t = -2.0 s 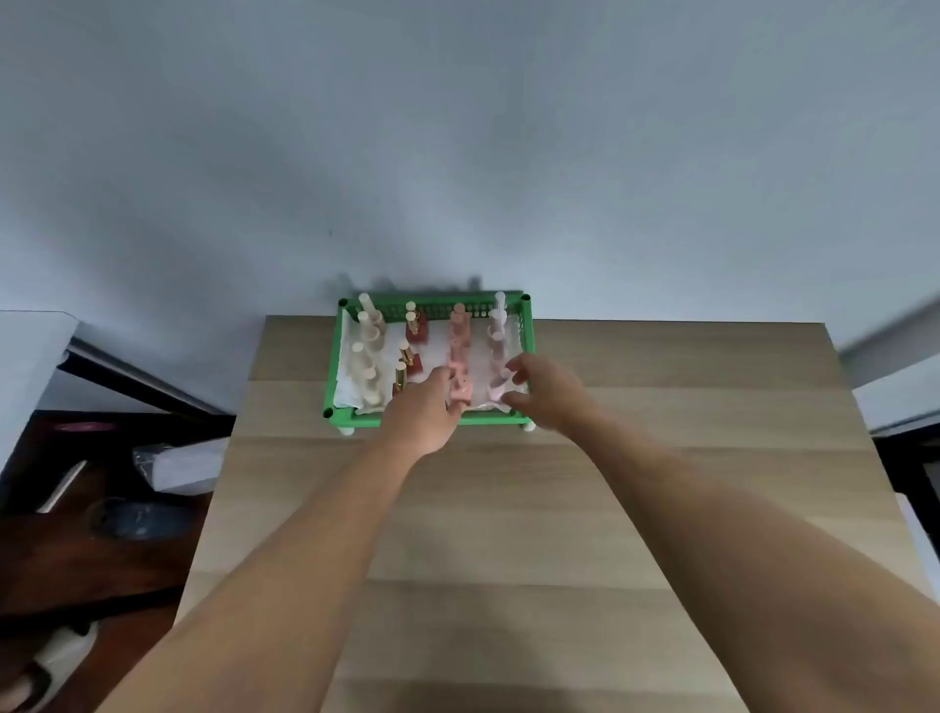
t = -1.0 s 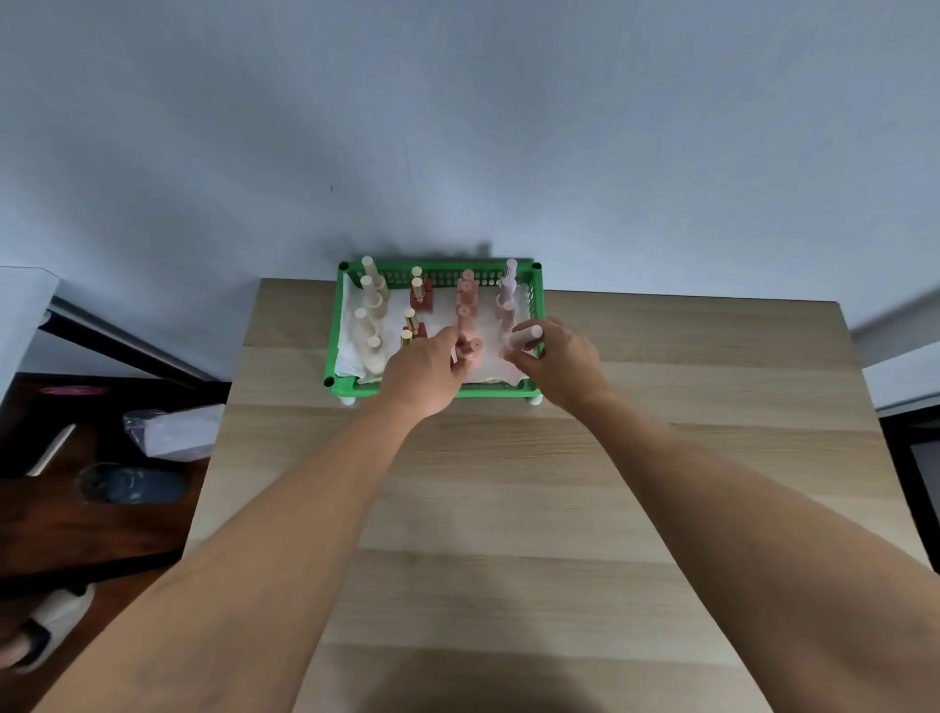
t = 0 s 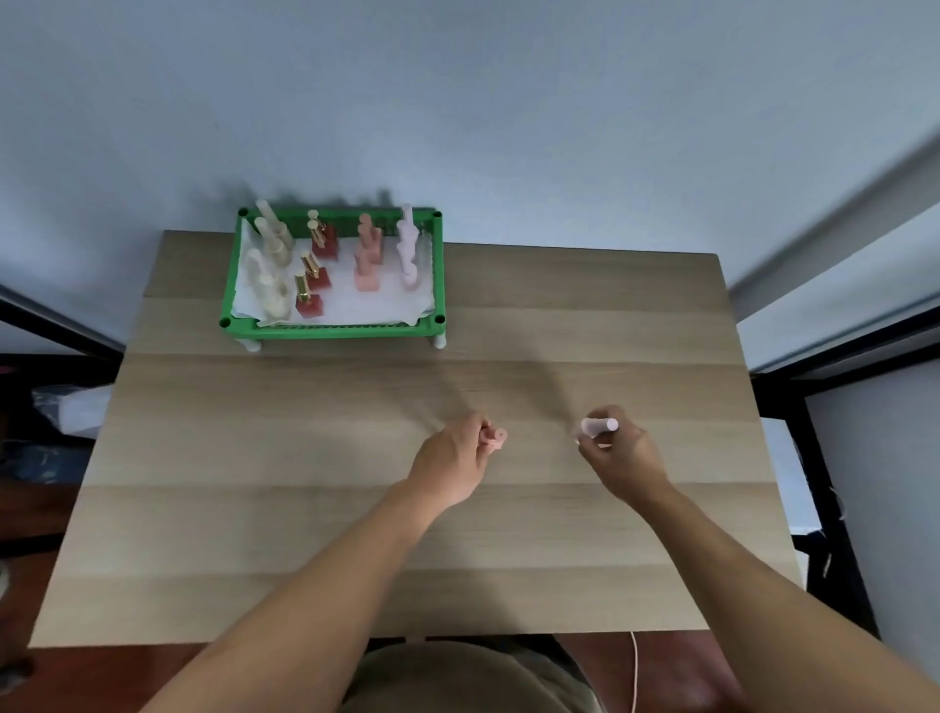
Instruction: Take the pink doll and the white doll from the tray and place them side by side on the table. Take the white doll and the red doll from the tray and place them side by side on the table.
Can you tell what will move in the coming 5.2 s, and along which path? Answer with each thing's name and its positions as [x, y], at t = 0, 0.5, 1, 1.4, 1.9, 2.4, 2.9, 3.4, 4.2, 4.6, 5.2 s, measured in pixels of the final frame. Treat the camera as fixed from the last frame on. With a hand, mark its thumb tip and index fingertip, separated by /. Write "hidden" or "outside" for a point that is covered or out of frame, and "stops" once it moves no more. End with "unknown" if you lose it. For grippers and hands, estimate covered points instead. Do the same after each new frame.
pink square nail polish bottle: [492, 438] [504, 456] stops
pale lilac-white nail polish bottle: [596, 426] [589, 460] [581, 457] stops
cream-white nail polish bottle: [273, 298] [273, 298] [273, 298] [273, 298] [273, 298] [273, 298] [271, 296] [267, 309] [308, 440] [309, 447] [304, 447]
red nail polish bottle with gold cap: [307, 298] [307, 298] [307, 298] [307, 298] [307, 298] [307, 298] [313, 294] [335, 291] [398, 441] [390, 449] [384, 450]
left hand: [486, 442]/[484, 432] [496, 459]/[499, 456] [483, 467]/[481, 431] [398, 418]/[398, 418] [255, 356]/[242, 352] [268, 308]/[253, 286] [275, 309]/[263, 289] [276, 323]/[263, 307] [310, 454]/[311, 437] [312, 461]/[311, 443] [267, 456]/[268, 449]
right hand: [581, 437]/[588, 427] [580, 466]/[583, 456] [618, 434]/[602, 424] [502, 375]/[501, 373] [360, 333]/[364, 333] [297, 306]/[316, 284] [312, 310]/[317, 303] [326, 306]/[327, 299] [402, 454]/[399, 439] [404, 461]/[398, 445] [356, 408]/[345, 411]

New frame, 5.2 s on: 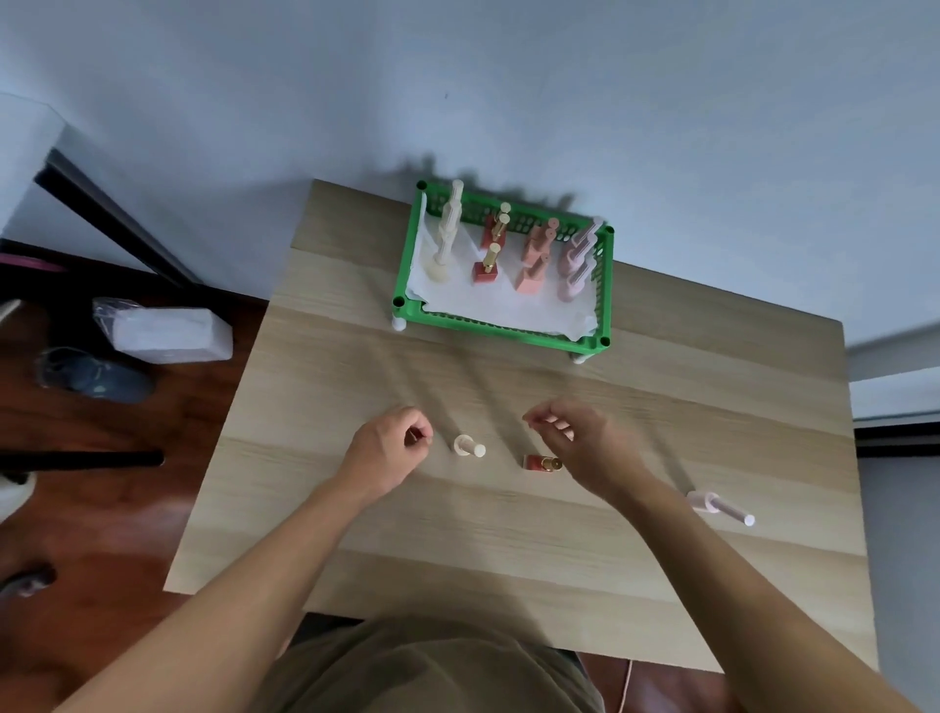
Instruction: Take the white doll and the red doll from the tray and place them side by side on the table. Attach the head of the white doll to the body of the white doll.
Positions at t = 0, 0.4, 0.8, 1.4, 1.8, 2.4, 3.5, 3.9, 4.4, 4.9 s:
cream-white nail polish bottle: [467, 447] [467, 447] [469, 440] [481, 435] [486, 430] [494, 427] [496, 428] [496, 429] [490, 429] [465, 447]
left hand: [420, 445]/[424, 439] [415, 450]/[394, 440] [460, 468]/[448, 418] [476, 451]/[466, 432] [479, 444]/[473, 428] [492, 444]/[489, 418] [496, 447]/[490, 417] [494, 445]/[492, 416] [490, 446]/[484, 417] [468, 461]/[467, 438]
right hand: [538, 423]/[527, 424] [474, 462]/[470, 436] [478, 435]/[478, 423] [517, 429]/[510, 421] [527, 427]/[516, 419] [526, 396]/[546, 428] [532, 432]/[525, 413] [524, 407]/[550, 439] [524, 423]/[516, 410] [570, 450]/[560, 440]

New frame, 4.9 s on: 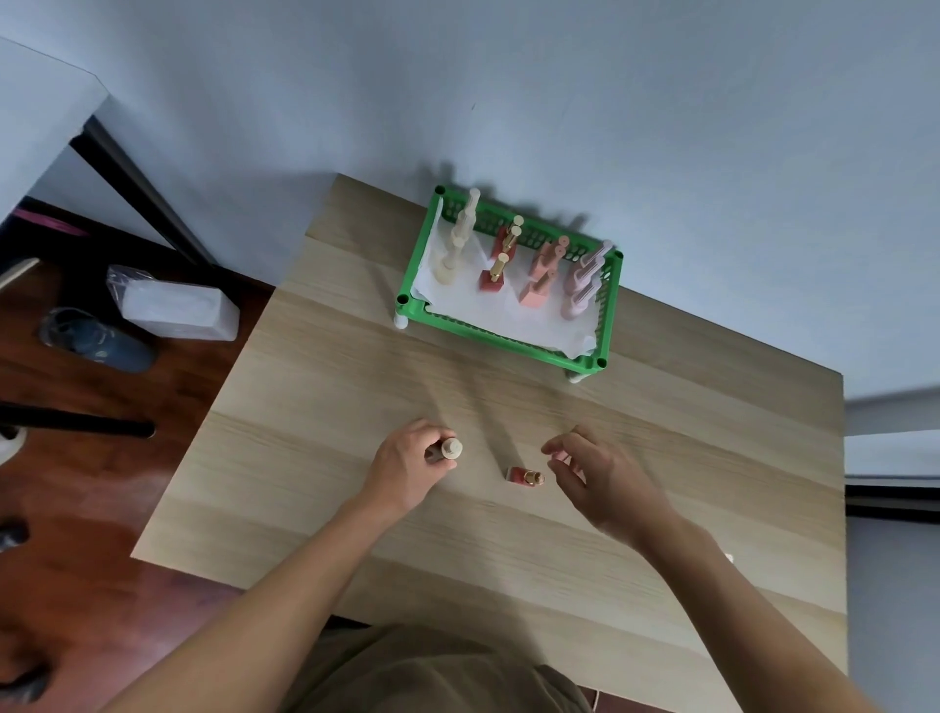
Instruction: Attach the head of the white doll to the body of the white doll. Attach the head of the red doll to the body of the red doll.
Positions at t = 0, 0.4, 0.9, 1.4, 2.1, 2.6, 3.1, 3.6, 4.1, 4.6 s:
red nail polish bottle with gold cap: [524, 476] [524, 476] [525, 476] [532, 471] [541, 480] [544, 477] stops
left hand: [450, 463]/[451, 441] [450, 469]/[448, 438] [484, 511]/[476, 499] [527, 492]/[520, 459] [543, 499]/[533, 481] [551, 496]/[542, 479] [554, 488]/[549, 468] [551, 485]/[544, 464] stops
right hand: [551, 462]/[543, 452] [539, 494]/[533, 463] [545, 483]/[540, 469] [569, 467]/[557, 456] [590, 480]/[577, 466] [593, 474]/[578, 466] [590, 457]/[597, 471] [589, 481]/[580, 460] [587, 454]/[596, 465] [579, 462]/[582, 459]

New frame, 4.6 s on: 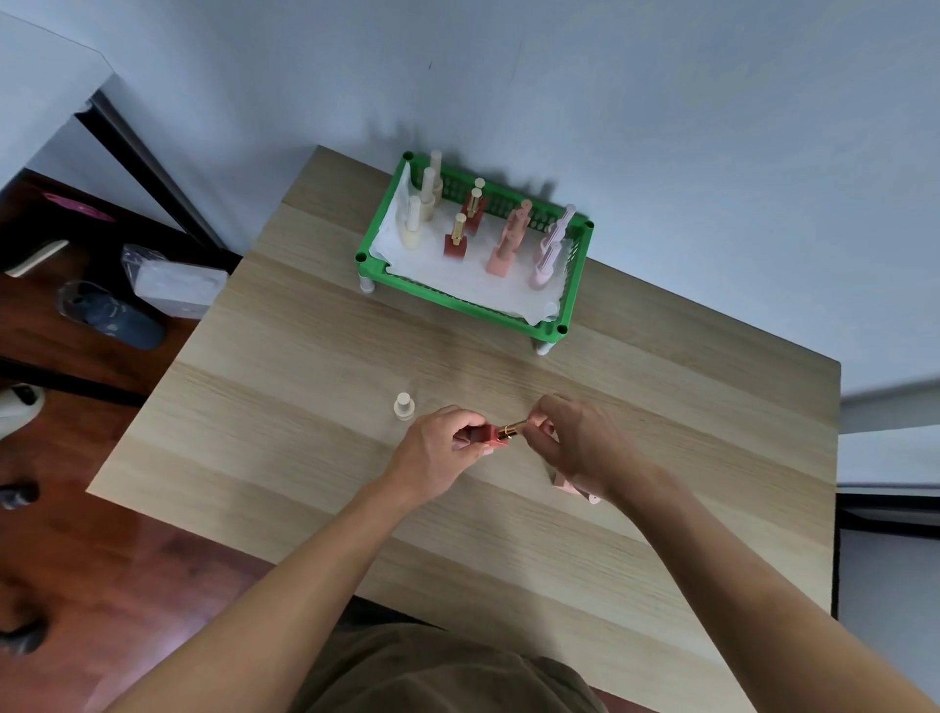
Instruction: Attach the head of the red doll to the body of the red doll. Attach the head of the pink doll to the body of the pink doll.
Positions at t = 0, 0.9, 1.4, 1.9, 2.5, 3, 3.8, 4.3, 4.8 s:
pink square nail polish bottle: [574, 488] [574, 488] [574, 488] [574, 488] [587, 483] [601, 482] [592, 478] [577, 481] [572, 481]
left hand: [491, 446]/[490, 425] [489, 451]/[490, 431] [486, 450]/[489, 431] [475, 455]/[479, 427] [501, 499]/[497, 496] [566, 498]/[560, 470] [564, 489]/[560, 475] [557, 488]/[556, 475] [555, 492]/[554, 483]
right hand: [522, 421]/[530, 421] [517, 435]/[515, 421] [584, 459]/[576, 452] [582, 511]/[589, 478] [591, 489]/[593, 474] [610, 487]/[611, 474] [614, 481]/[601, 468] [594, 466]/[605, 483] [596, 479]/[595, 471]

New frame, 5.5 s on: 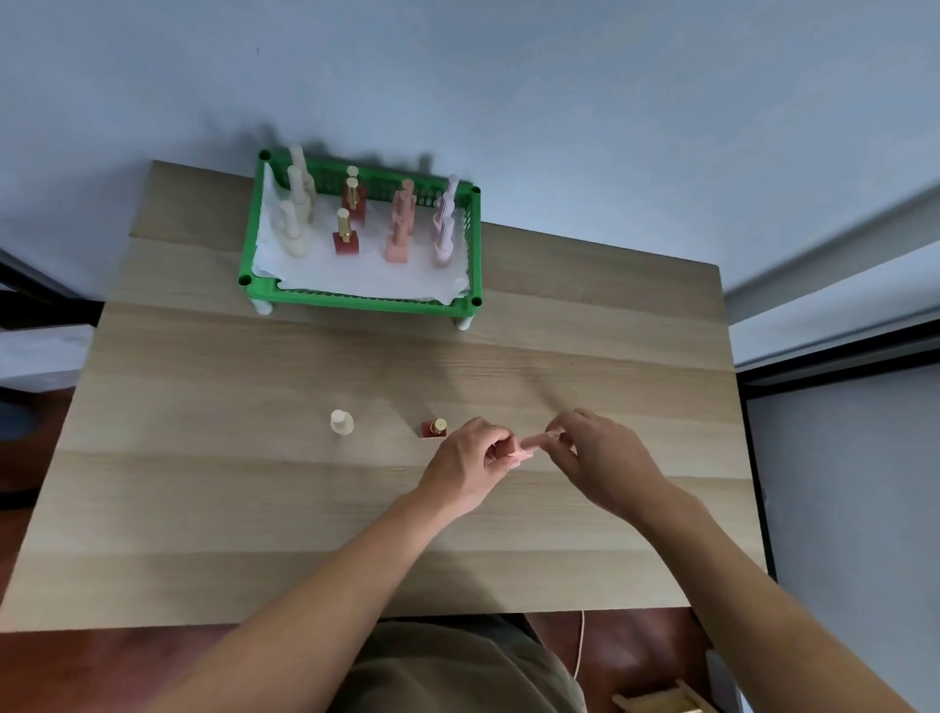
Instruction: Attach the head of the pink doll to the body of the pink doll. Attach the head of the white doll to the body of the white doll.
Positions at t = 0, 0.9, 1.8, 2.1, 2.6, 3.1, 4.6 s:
left hand: [513, 459]/[509, 453] [517, 460]/[512, 452] [519, 446]/[515, 435] [523, 445]/[523, 433] [514, 461]/[514, 453] [567, 477]/[563, 468] [605, 461]/[597, 446]
right hand: [536, 434]/[547, 438] [544, 435]/[556, 437] [597, 431]/[584, 423] [626, 440]/[616, 435] [621, 467]/[618, 444] [635, 446]/[629, 436] [645, 426]/[665, 447]

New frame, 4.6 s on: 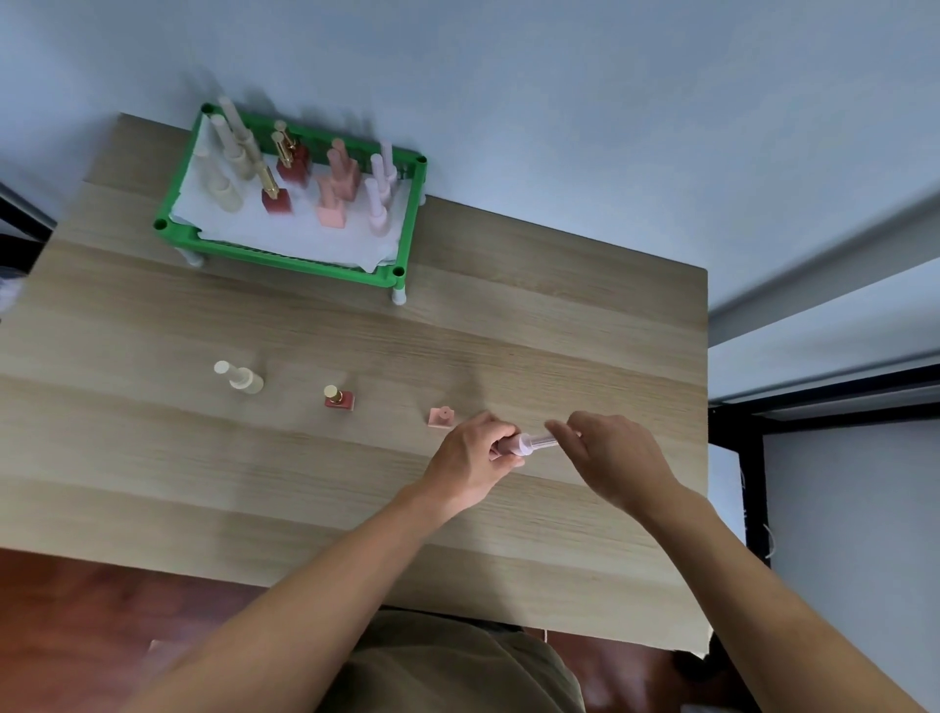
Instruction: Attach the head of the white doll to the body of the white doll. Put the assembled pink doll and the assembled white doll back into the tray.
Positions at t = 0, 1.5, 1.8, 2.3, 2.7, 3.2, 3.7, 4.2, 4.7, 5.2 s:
pink square nail polish bottle: [442, 418] [442, 418] [442, 418] [442, 418] [442, 418] [443, 416] [453, 374] [378, 269] [302, 214] [315, 215]
pale lilac-white nail polish bottle: [526, 444] [513, 453] [517, 451] [515, 443] [510, 441] [512, 439] [529, 392] [505, 284] [424, 223] [386, 203]
left hand: [518, 460]/[513, 442] [509, 467]/[504, 446] [512, 469]/[506, 445] [446, 458]/[430, 459] [439, 439]/[428, 399] [445, 428]/[444, 413] [456, 389]/[453, 378] [384, 289]/[379, 273] [302, 238]/[292, 219] [305, 231]/[305, 219]
right hand: [552, 423]/[577, 450] [536, 434]/[554, 449] [534, 450]/[534, 436] [521, 444]/[522, 437] [507, 464]/[517, 417] [501, 455]/[507, 433] [517, 409]/[522, 393] [488, 302]/[503, 291] [405, 240]/[426, 239] [373, 218]/[385, 219]

